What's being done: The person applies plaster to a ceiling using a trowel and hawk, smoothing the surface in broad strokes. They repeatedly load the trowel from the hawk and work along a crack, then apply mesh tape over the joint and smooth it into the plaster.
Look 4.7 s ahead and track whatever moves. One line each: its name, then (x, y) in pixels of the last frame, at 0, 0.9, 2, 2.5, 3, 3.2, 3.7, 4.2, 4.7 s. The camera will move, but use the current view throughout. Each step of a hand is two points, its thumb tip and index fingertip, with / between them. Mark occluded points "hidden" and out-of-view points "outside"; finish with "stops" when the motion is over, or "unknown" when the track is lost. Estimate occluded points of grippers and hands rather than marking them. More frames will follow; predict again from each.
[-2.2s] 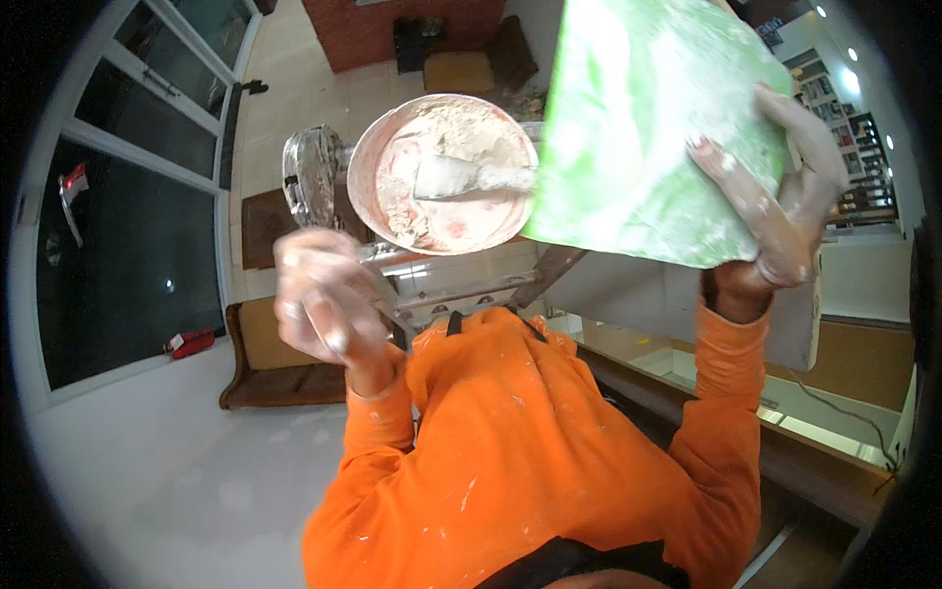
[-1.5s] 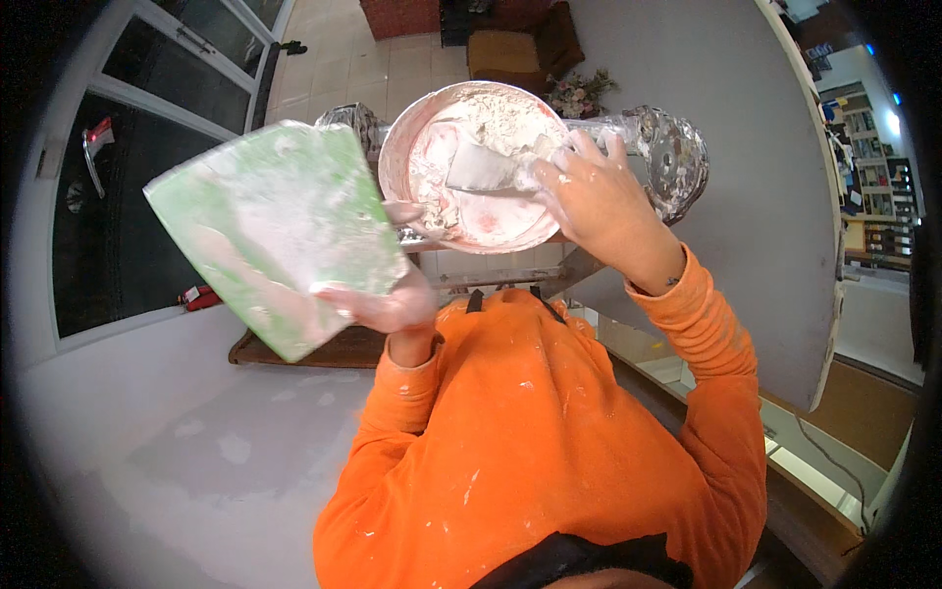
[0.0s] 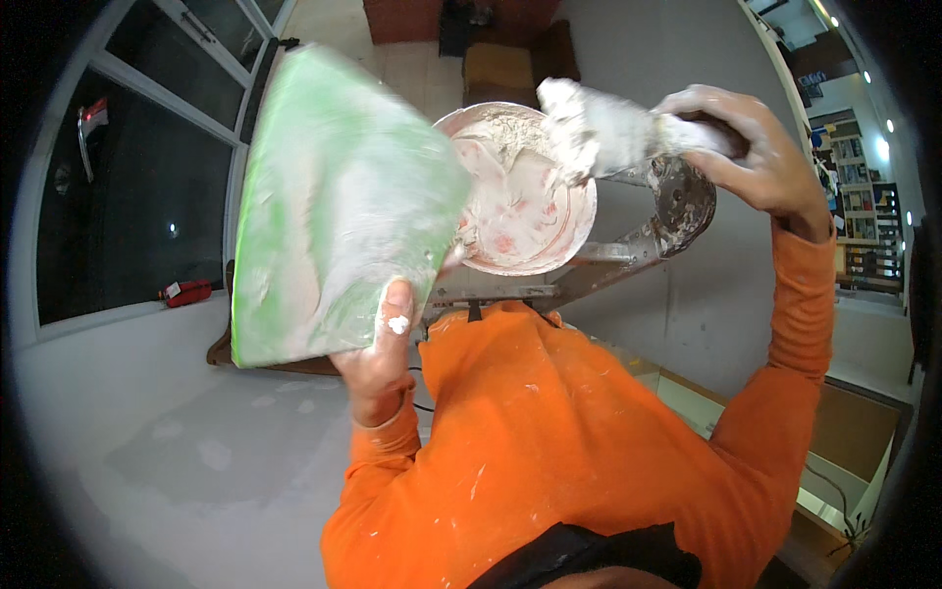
green plastic plaster spreader: (341, 214) (507, 261) (508, 207) (601, 144) (779, 339) (738, 581) hidden hidden hidden
metal putty knife: (636, 133) (601, 224) hidden hidden hidden hidden hidden hidden hidden
left hand: (397, 284)/(344, 236) (444, 232)/(454, 194) (433, 196)/(453, 170) (533, 178)/(538, 153) (687, 258)/(705, 229) (722, 134)/(718, 102) (634, 96)/(649, 89) (633, 87)/(647, 83) (604, 145)/(621, 148)
right hand: (695, 160)/(671, 112) (644, 259)/(631, 229) (559, 248)/(554, 198) (635, 202)/(645, 164) (750, 364)/(771, 336) (744, 542)/(767, 542) unknown

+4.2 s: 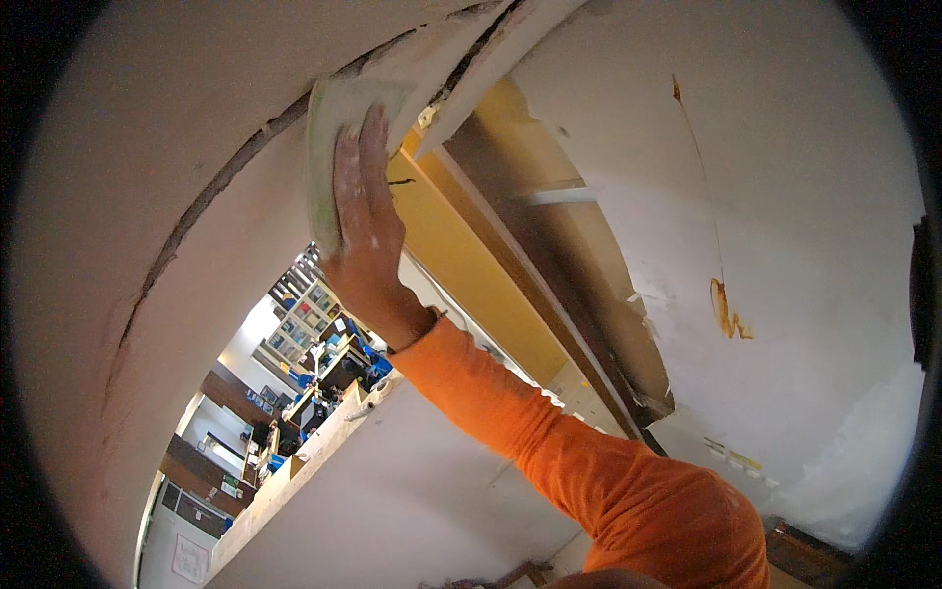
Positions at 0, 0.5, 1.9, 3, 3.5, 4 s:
green plastic plaster spreader: (346, 140) (499, 84) (375, 117) (475, 194) (339, 503) hidden
right hand: (330, 200)/(349, 123) (456, 144)/(499, 75) (366, 172)/(347, 130) (468, 279)/(472, 245) (376, 517)/(367, 483) outside

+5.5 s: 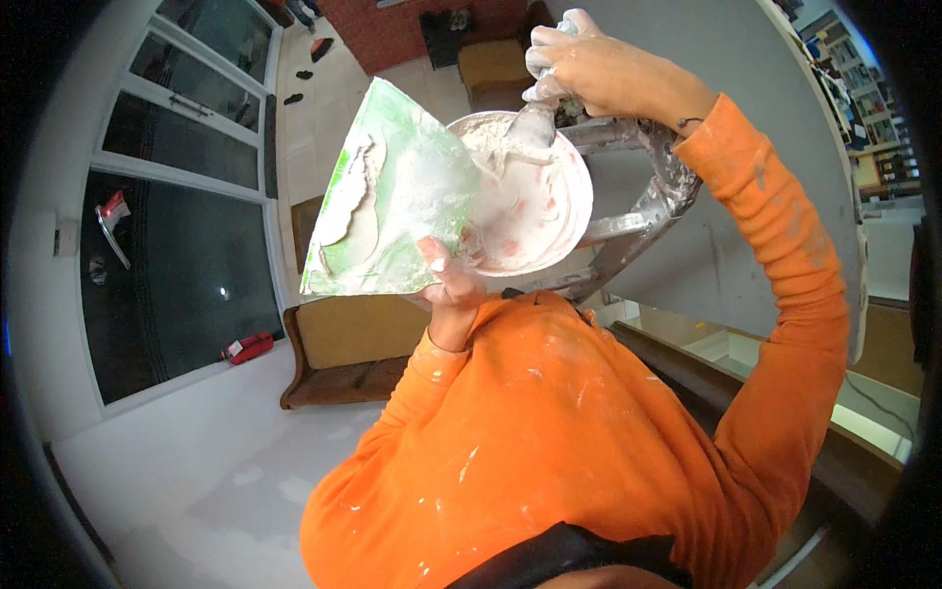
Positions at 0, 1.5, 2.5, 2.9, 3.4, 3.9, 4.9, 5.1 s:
green plastic plaster spreader: (390, 199) (477, 214) (632, 131) (852, 286) hidden hidden hidden hidden
metal putty knife: (536, 121) (577, 180) hidden hidden hidden hidden hidden hidden
left hand: (432, 241)/(411, 215) (422, 175)/(444, 157) (546, 123)/(572, 108) (798, 300)/(806, 278) (708, 49)/(723, 52) (519, 29)/(535, 34) (485, 68)/(499, 69) (489, 79)/(504, 76)
right hand: (566, 89)/(548, 94) (642, 196)/(632, 232) (563, 236)/(587, 170) (768, 268)/(819, 297) unknown

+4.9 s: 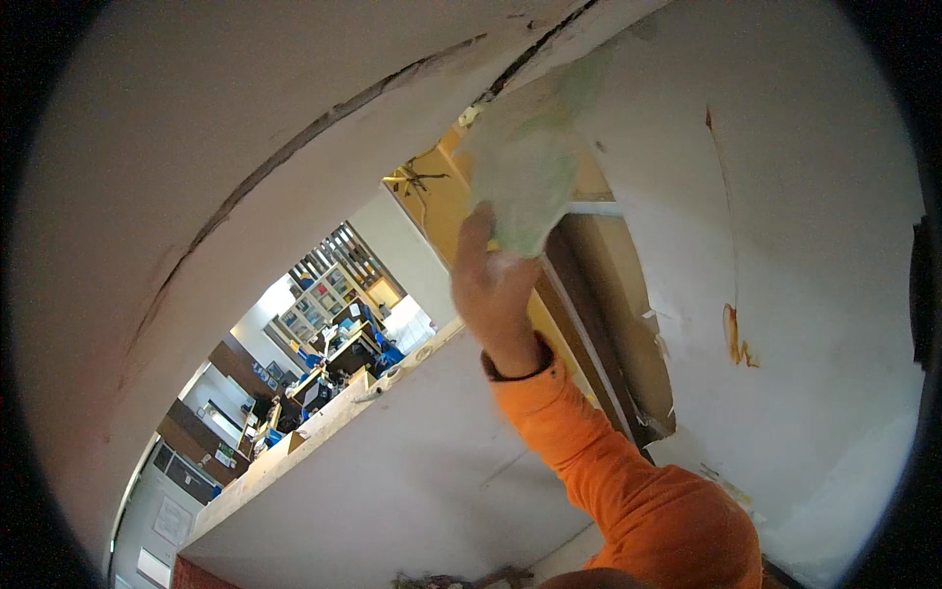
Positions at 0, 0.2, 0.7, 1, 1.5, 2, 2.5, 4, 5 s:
green plastic plaster spreader: (530, 155) (548, 84) (336, 202) (526, 175) (301, 114) (475, 178) (356, 209) (361, 214) (328, 203)
right hand: (460, 218)/(513, 154) (496, 150)/(555, 86) (335, 318)/(349, 206) (411, 253)/(434, 209) (279, 215)/(295, 134) (418, 241)/(454, 196) (300, 282)/(348, 158) (322, 278)/(349, 169) (322, 227)/(301, 211)

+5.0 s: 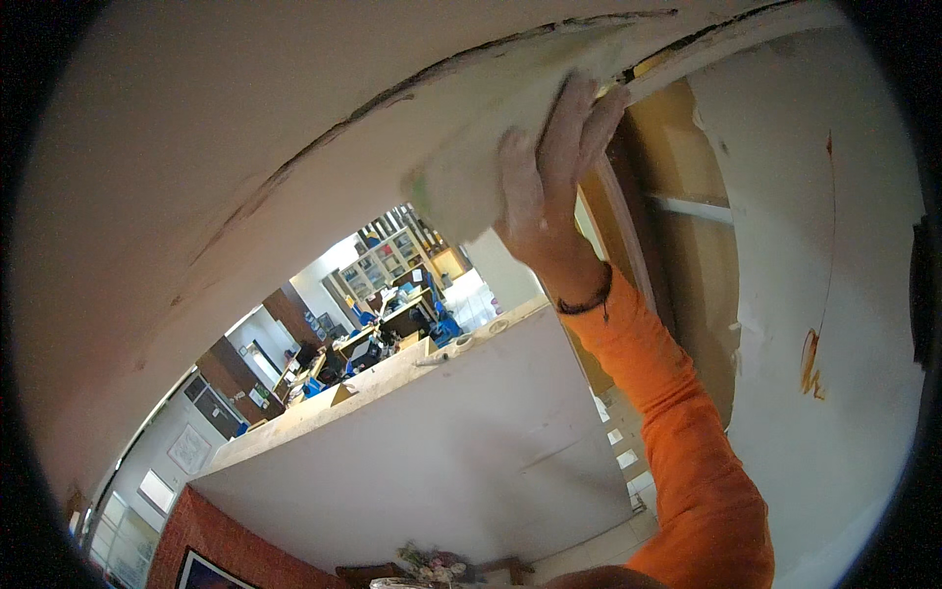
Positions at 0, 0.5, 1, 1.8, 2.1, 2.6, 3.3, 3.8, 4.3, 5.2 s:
green plastic plaster spreader: (493, 140) (502, 139) (680, 106) (247, 276) (316, 373) (321, 550) hidden hidden hidden hidden
right hand: (469, 168)/(474, 137) (502, 166)/(520, 121) (606, 148)/(626, 133) (264, 341)/(259, 255) (338, 424)/(323, 369) (336, 518)/(322, 515) outside outside outside outside

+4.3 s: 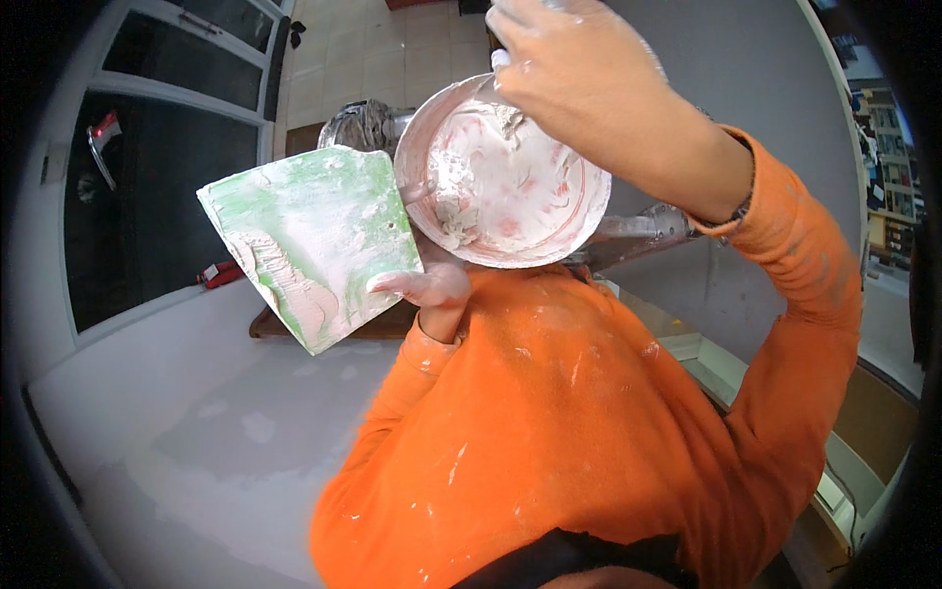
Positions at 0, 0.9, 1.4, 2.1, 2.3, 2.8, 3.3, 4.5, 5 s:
green plastic plaster spreader: (313, 240) (319, 247) (298, 178) (645, 38) (732, 47) (747, 83) (739, 68) (716, 75) (714, 69)
metal putty knife: (505, 91) (514, 124) (621, 103) (893, 326) hidden hidden hidden hidden hidden
left hand: (352, 289)/(383, 184) (380, 261)/(401, 173) (349, 239)/(322, 210) outside outside/(714, 21) (703, 47)/(701, 50) (711, 24)/(714, 35) (705, 32)/(708, 40) (699, 28)/(703, 37)
right hand: (535, 95)/(548, 76) (533, 99)/(516, 89) (701, 117)/(675, 76) (846, 394)/(884, 345) (831, 514)/(845, 521) unknown

